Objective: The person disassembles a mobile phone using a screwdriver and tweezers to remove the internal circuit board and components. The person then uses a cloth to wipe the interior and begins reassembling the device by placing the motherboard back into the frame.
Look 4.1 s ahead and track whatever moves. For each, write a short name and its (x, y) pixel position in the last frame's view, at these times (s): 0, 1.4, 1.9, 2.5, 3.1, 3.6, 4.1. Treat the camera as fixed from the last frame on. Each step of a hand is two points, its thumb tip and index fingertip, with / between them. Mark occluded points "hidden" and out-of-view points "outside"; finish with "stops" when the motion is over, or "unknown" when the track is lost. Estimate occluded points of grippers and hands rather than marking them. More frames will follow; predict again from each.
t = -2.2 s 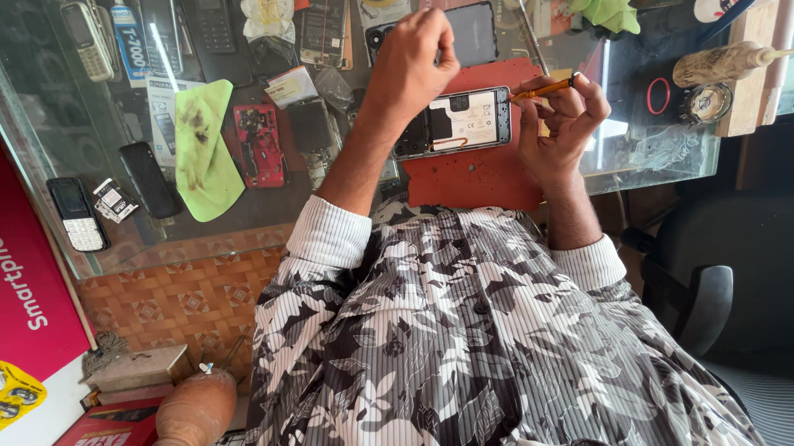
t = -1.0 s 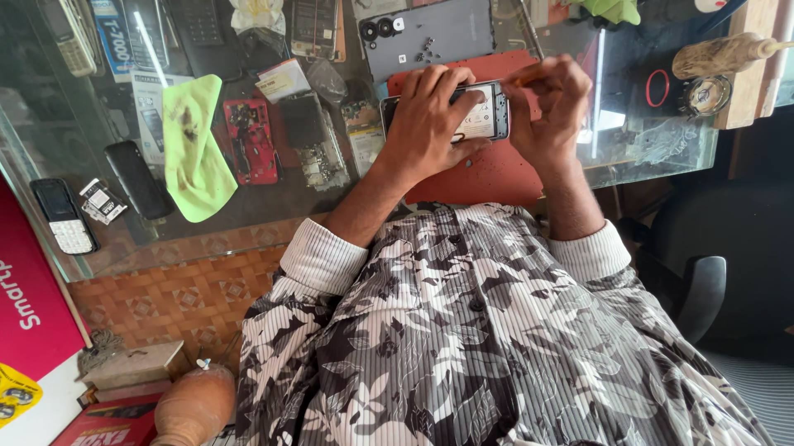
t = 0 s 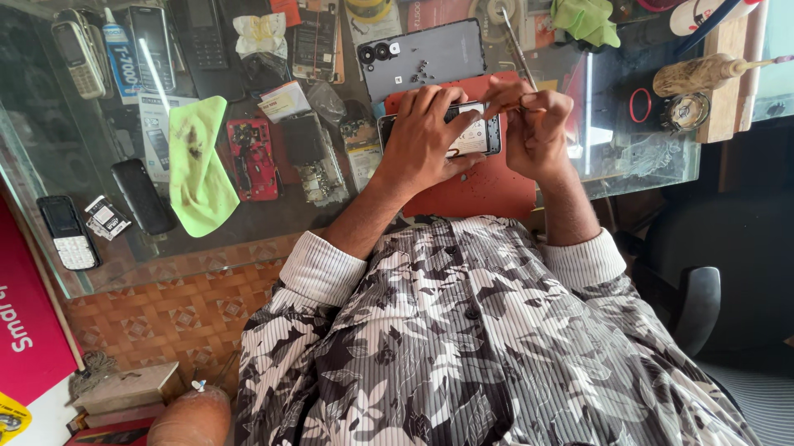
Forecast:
smartphone body: (462, 131) (415, 134) (442, 133) stops
orange screwdriver: (515, 105) (554, 96) (534, 113) (514, 126) (516, 115) (510, 122) (518, 109)
left hand: (480, 161)/(473, 114) (492, 114)/(486, 114) (431, 69)/(431, 52) (362, 89)/(368, 66) (362, 102)/(368, 84) (483, 173)/(473, 128) (473, 161)/(479, 130)
right hand: (515, 110)/(526, 105) (533, 106)/(598, 79) (514, 125)/(562, 99) (501, 131)/(523, 123) (498, 112)/(530, 90) (505, 125)/(524, 111) (501, 107)/(540, 89)

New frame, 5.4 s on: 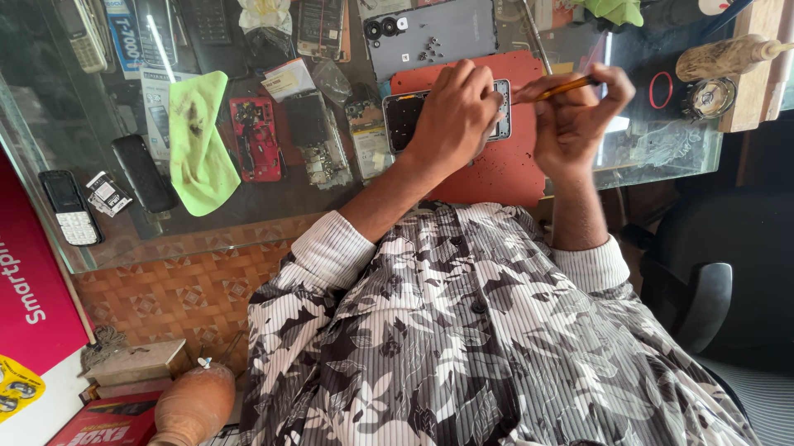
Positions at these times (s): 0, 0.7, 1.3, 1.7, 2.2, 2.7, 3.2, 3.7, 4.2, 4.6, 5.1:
smartphone body: (428, 119) (452, 118) (454, 121) (455, 165) (450, 119) (453, 150) (458, 171) (514, 149) (528, 142) (535, 157) (562, 178)
orange screwdriver: (562, 88) (487, 66) (429, 49) stops
left hand: (495, 115)/(488, 107) (436, 43)/(439, 40) (435, 164)/(427, 77) (438, 163)/(466, 125) (472, 125)/(460, 84) (481, 163)/(474, 116) (488, 178)/(485, 130) (557, 157)/(553, 107) (582, 149)/(576, 105) (592, 160)/(584, 119) (623, 186)/(619, 139)
right hand: (540, 94)/(589, 69) (596, 77)/(596, 53) (469, 157)/(483, 70) (479, 148)/(489, 119) (569, 128)/(575, 121) (595, 153)/(606, 159) (708, 143)/(693, 146) (690, 176)/(682, 184) (677, 167)/(672, 178) (679, 151)/(674, 162) (663, 147)/(657, 158)

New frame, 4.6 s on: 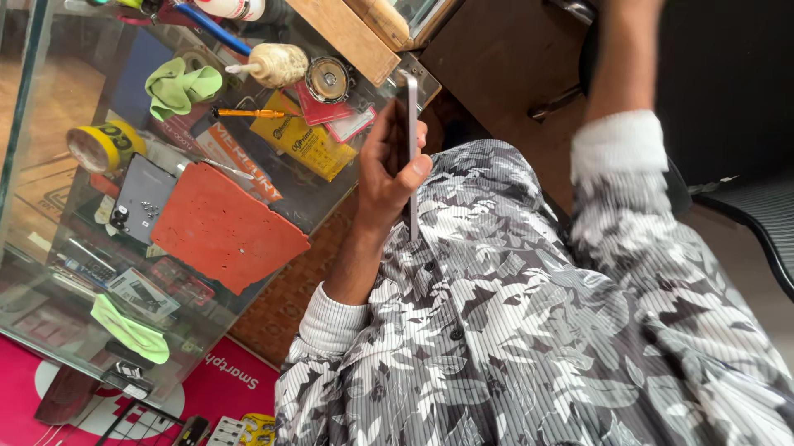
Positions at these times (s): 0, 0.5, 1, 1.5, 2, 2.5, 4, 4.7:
smartphone body: (409, 144) (449, 145) (438, 106) (434, 99) (452, 97) (457, 101) (447, 101) (440, 98)
white string with ejector pin: hidden hidden (561, 64) (509, 110) (499, 105) (493, 110) (478, 148) (479, 121)
left hand: (424, 159)/(411, 97) (471, 163)/(461, 90) (465, 112)/(455, 53) (463, 112)/(447, 91) (482, 118)/(440, 70) (486, 125)/(422, 62) (472, 120)/(427, 87) (468, 111)/(416, 76)
right hand: (567, 17)/(572, 31) (561, 9)/(563, 25) (567, 121)/(547, 109) (499, 176)/(493, 171) (498, 184)/(498, 190) (490, 174)/(498, 184) (511, 154)/(475, 162) (474, 148)/(490, 167)

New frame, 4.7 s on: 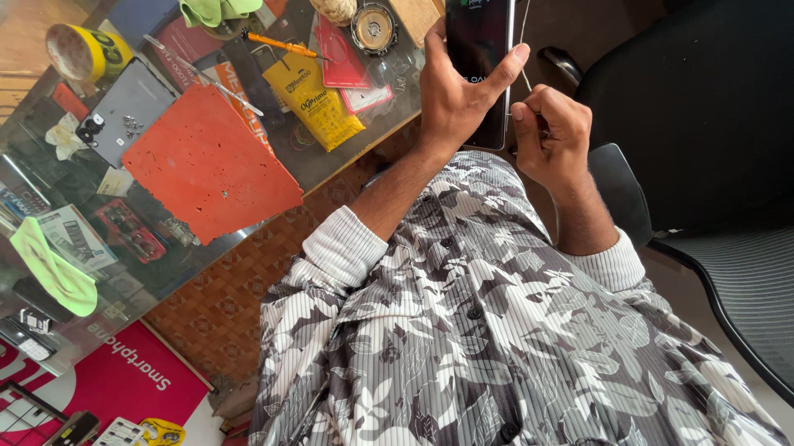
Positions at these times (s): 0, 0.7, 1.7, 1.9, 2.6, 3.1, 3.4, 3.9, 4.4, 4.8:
smartphone body: (480, 59) (338, 106) (275, 148) (265, 158) (251, 184) (248, 186) (245, 168) (240, 163) (262, 155) (285, 169)
SIM tray: hidden hidden (366, 147) (357, 143) (242, 96) stops
small red SIM card: hidden hidden hidden (352, 156) (336, 166) (297, 127) (266, 96) stops
left hand: (519, 56)/(467, 19) (391, 104)/(303, 69) (302, 134)/(242, 121) (283, 151)/(237, 125) (258, 190)/(220, 150) (255, 187)/(218, 154) (245, 162)/(221, 144) (260, 157)/(199, 146) (282, 151)/(205, 136) (325, 168)/(230, 140)
right hand: (515, 102)/(530, 124) (414, 166)/(419, 157) (409, 123)/(413, 124) (401, 119)/(403, 119) (335, 178)/(333, 171) (296, 95)/(298, 89) (308, 145)/(301, 152) (332, 184)/(323, 182) (337, 163)/(332, 162) (305, 132)/(276, 112)

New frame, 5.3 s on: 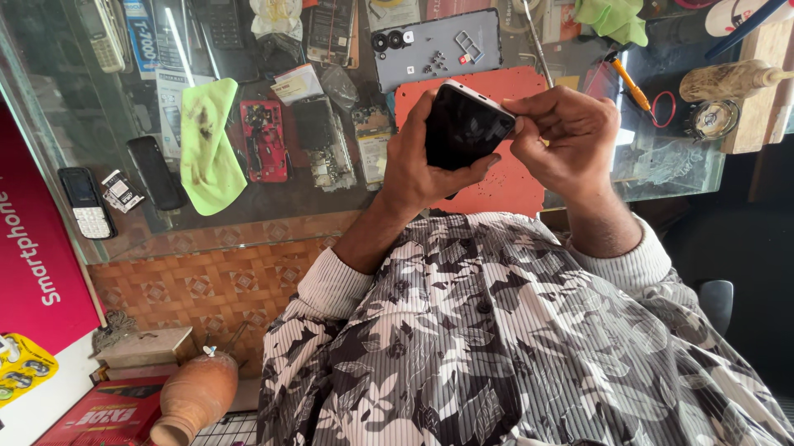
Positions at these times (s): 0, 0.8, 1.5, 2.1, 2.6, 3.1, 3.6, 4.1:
smartphone body: (466, 129) (473, 136) (486, 170) (417, 90) (463, 115) (460, 101) (477, 113) (501, 149)
left hand: (492, 162)/(437, 88) (497, 172)/(457, 102) (479, 171)/(500, 126) (440, 90)/(399, 53) (482, 130)/(433, 53) (493, 128)/(425, 46) (498, 148)/(441, 61) (495, 175)/(492, 98)
right hand: (518, 118)/(514, 109) (523, 141)/(514, 120) (522, 158)/(509, 144) (484, 151)/(482, 132) (502, 117)/(500, 99) (507, 96)/(519, 43) (533, 86)/(524, 79) (531, 123)/(515, 96)

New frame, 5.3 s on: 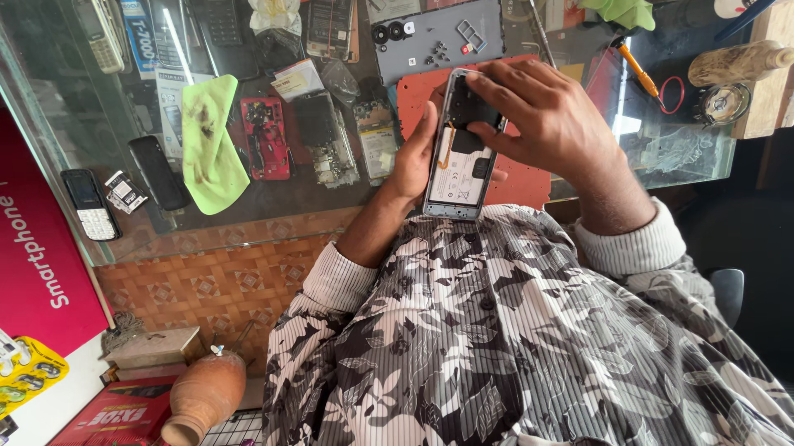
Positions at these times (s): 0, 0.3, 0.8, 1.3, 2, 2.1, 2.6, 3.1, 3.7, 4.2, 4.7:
smartphone body: (464, 146) (467, 151) (458, 142) (464, 139) (474, 147) (474, 145) (474, 144) (479, 142) (478, 147) (480, 139) (469, 131)
silver phone frame: (443, 142) (446, 147) (436, 139) (470, 122) (449, 124) (446, 124) (453, 127) (443, 126) (448, 126) (442, 128) (411, 122)
black motherboard cover: (468, 105) (469, 107) (464, 102) (468, 104) (480, 105) (479, 103) (490, 91) (586, 28) stops
left hand: (422, 108)/(474, 94) (441, 110)/(473, 81) (419, 102)/(452, 71) (500, 183)/(439, 71) (450, 159)/(450, 79) (449, 158)/(447, 81) (459, 164)/(449, 76) (444, 164)/(449, 78) (446, 165)/(454, 81) (445, 165)/(446, 77) (407, 172)/(425, 63)
right hand: (473, 129)/(470, 72) (482, 127)/(485, 84) (508, 94)/(517, 55) (494, 107)/(510, 93) (484, 133)/(481, 110) (486, 126)/(488, 111) (506, 100)/(511, 96) (601, 36)/(596, 40) (473, 127)/(473, 114) (521, 91)/(523, 87) (491, 151)/(485, 139)

